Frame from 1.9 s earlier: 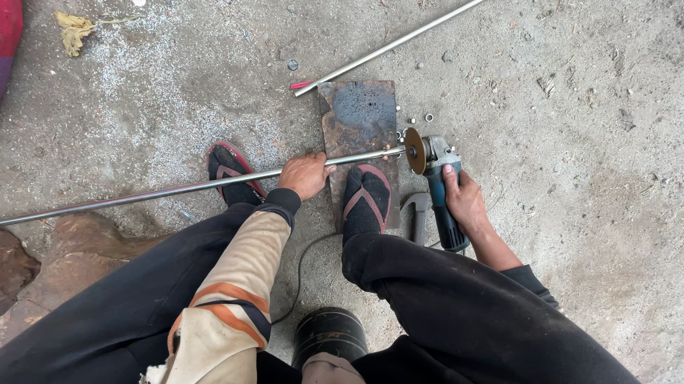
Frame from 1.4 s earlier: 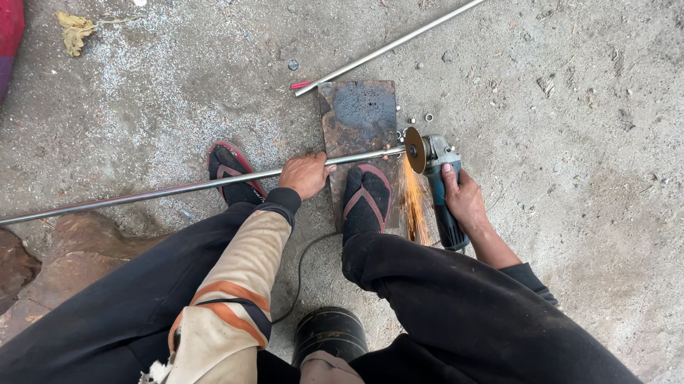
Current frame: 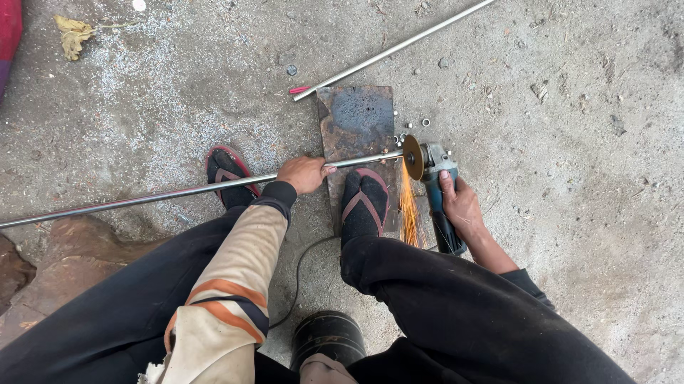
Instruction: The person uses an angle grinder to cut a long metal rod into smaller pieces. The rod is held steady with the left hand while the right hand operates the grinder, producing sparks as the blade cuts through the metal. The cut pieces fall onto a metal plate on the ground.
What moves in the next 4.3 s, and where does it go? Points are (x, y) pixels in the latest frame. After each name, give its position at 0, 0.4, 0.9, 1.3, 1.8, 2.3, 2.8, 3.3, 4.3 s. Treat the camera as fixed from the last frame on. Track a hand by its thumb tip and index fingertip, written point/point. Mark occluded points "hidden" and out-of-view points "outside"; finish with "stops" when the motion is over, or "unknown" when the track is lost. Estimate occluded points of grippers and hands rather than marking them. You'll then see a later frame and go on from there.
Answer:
left hand: (335, 167)/(319, 173) (335, 169)/(320, 169) (335, 169)/(320, 169) (333, 169)/(321, 167) (313, 176)/(292, 178) (311, 174)/(295, 176) (304, 173)/(297, 172) (311, 173)/(297, 171) (308, 177)/(301, 175)

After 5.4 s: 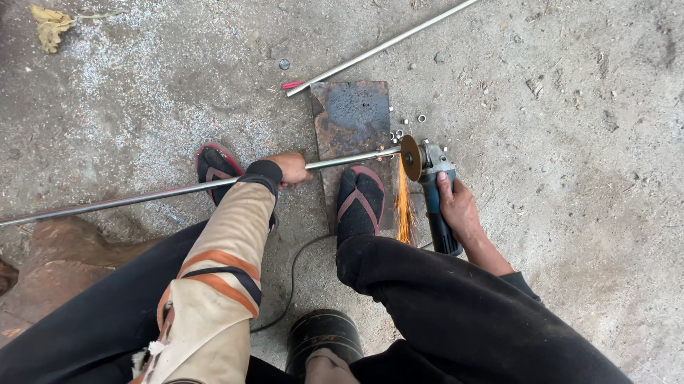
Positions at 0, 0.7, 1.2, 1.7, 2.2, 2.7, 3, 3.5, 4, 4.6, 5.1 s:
left hand: (312, 179)/(295, 185) (307, 174)/(301, 173) (308, 166)/(302, 168) (305, 172)/(299, 172) (306, 173)/(299, 173) (306, 174)/(300, 174) (307, 173)/(300, 174) (306, 173)/(301, 173) (308, 173)/(302, 173) (311, 167)/(300, 166) (315, 170)/(302, 162)
right hand: (441, 173)/(442, 194) (445, 173)/(442, 182) (443, 174)/(444, 190) (450, 171)/(447, 187) (443, 168)/(441, 182) (453, 164)/(444, 183) (443, 166)/(440, 181) (441, 166)/(441, 183) (441, 167)/(443, 180) (442, 166)/(443, 177) (443, 170)/(441, 184)

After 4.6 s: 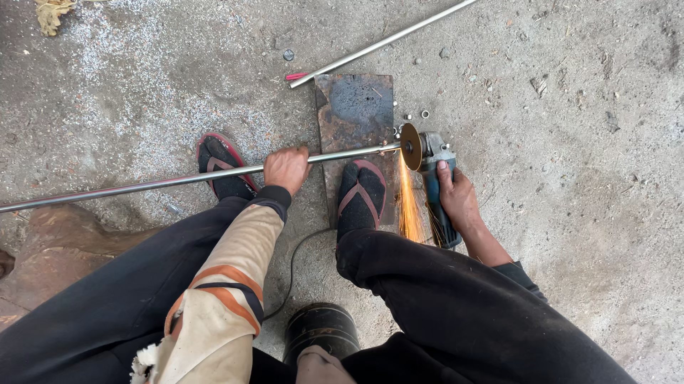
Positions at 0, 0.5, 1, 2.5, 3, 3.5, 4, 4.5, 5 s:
left hand: (310, 162)/(298, 161) (314, 165)/(300, 156) (310, 165)/(300, 165) (319, 169)/(303, 164) (309, 167)/(303, 165) (320, 161)/(305, 160) (322, 162)/(309, 162) (316, 165)/(311, 161) (324, 162)/(309, 162)

